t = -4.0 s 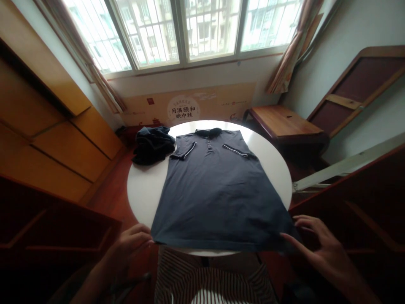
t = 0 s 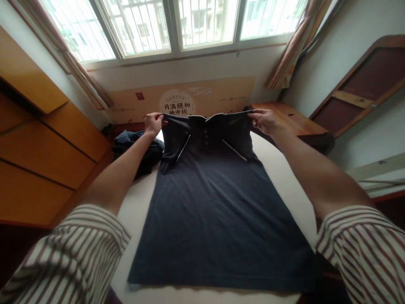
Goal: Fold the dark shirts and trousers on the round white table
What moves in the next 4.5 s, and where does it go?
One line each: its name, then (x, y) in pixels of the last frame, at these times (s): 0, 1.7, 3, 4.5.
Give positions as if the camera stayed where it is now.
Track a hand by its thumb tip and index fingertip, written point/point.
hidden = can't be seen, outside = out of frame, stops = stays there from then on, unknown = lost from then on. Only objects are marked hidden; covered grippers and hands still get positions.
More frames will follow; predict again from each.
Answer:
right hand: (249, 113)/(249, 115) (266, 192)/(265, 186) (190, 211)/(196, 218) (158, 167)/(158, 170)

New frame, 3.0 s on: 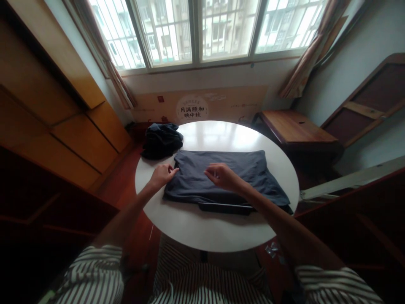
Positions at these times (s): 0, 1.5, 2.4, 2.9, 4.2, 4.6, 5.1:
dark grey polo shirt: (223, 181) (227, 180) (224, 185) (216, 179) (225, 128) (224, 141) (220, 192)
left hand: (180, 168)/(173, 172) (169, 186)/(166, 196) (222, 168)/(221, 169) (275, 205)/(277, 206) (180, 104)/(174, 109) (172, 154)/(175, 153) (169, 174)/(168, 175)
right hand: (205, 173)/(208, 180) (179, 152)/(178, 154) (248, 162)/(244, 164) (255, 151)/(258, 155) (291, 109)/(288, 107) (294, 161)/(285, 156) (275, 173)/(271, 173)

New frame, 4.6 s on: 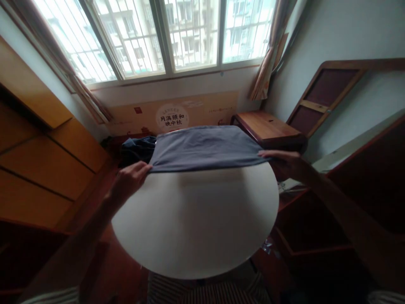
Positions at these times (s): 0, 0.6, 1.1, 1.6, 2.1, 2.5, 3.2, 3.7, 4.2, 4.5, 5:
dark grey polo shirt: (202, 149) (206, 203) (206, 202) (205, 199) (206, 197) (206, 198) (206, 198) (206, 198) (204, 196) (215, 195) (226, 191)
left hand: (148, 172)/(153, 171) (148, 194)/(149, 194) (159, 178)/(156, 176) (159, 168)/(158, 168) (160, 167)/(158, 164) (194, 176)/(195, 167) (198, 189)/(198, 177) (160, 200)/(161, 190) (161, 213)/(158, 210) (180, 204)/(176, 188) (233, 212)/(236, 187)
right hand: (268, 163)/(260, 159) (255, 176)/(251, 175) (231, 160)/(233, 161) (240, 154)/(242, 155) (240, 156)/(241, 153) (205, 181)/(203, 170) (205, 188)/(204, 176) (239, 195)/(245, 180) (214, 197)/(216, 182) (184, 181)/(184, 180) (206, 176)/(204, 169)

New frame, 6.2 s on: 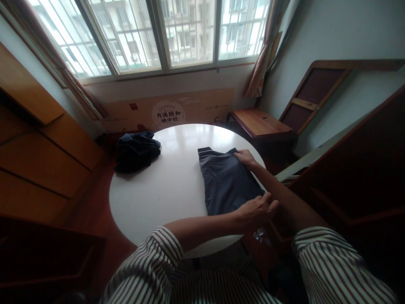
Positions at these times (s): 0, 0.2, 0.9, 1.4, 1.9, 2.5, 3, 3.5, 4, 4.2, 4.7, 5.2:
dark grey polo shirt: (229, 182) (229, 182) (228, 183) (196, 188) (190, 193) stops
left hand: (268, 210)/(275, 208) (271, 221)/(277, 215) (210, 162)/(203, 162) (178, 166)/(175, 162) (181, 163)/(182, 158) (188, 158)/(187, 159) (187, 155)/(188, 155) (192, 163)/(194, 163) (208, 192)/(211, 192) (210, 193)/(213, 195) (190, 160)/(194, 159) (198, 154)/(194, 158)
right hand: (232, 153)/(232, 157) (233, 150)/(234, 152) (247, 186)/(249, 185) (218, 189)/(221, 190) (195, 166)/(195, 165) (197, 160)/(195, 161) (195, 162)/(194, 166) (198, 161)/(200, 155) (192, 165)/(194, 162) (190, 174)/(190, 164) (199, 164)/(198, 157) (193, 165)/(198, 160)

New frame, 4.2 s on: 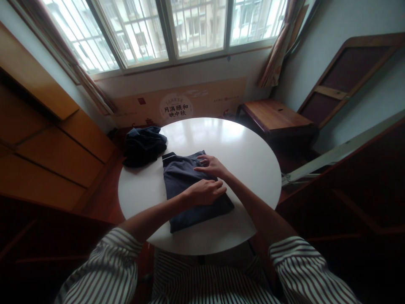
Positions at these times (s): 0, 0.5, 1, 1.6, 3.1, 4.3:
left hand: (216, 191)/(219, 194) (196, 156)/(200, 155) (205, 151)/(200, 154) (204, 149)/(200, 151) (204, 153)/(202, 154) (198, 229)/(198, 221)
right hand: (196, 171)/(196, 160) (205, 160)/(205, 153) (199, 162)/(204, 156) (200, 162)/(201, 165) (223, 199)/(232, 203) (187, 158)/(187, 159)

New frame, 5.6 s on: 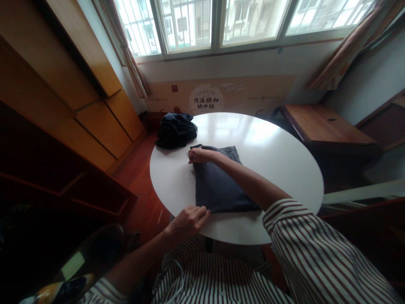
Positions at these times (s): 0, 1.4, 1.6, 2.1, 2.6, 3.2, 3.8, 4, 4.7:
left hand: (205, 216)/(208, 215) (215, 214)/(217, 211) (215, 214)/(217, 212) (217, 216)/(216, 214) (200, 145)/(200, 145) (206, 147)/(206, 149) (207, 149)/(204, 151) (206, 149)/(204, 151) (218, 152)/(214, 154)
right hand: (189, 163)/(192, 163) (198, 152)/(197, 149) (197, 154)/(197, 152) (202, 146)/(199, 144) (230, 154)/(235, 155) (233, 149)/(233, 147) (228, 154)/(227, 152) (229, 152)/(230, 153) (231, 149)/(232, 151)

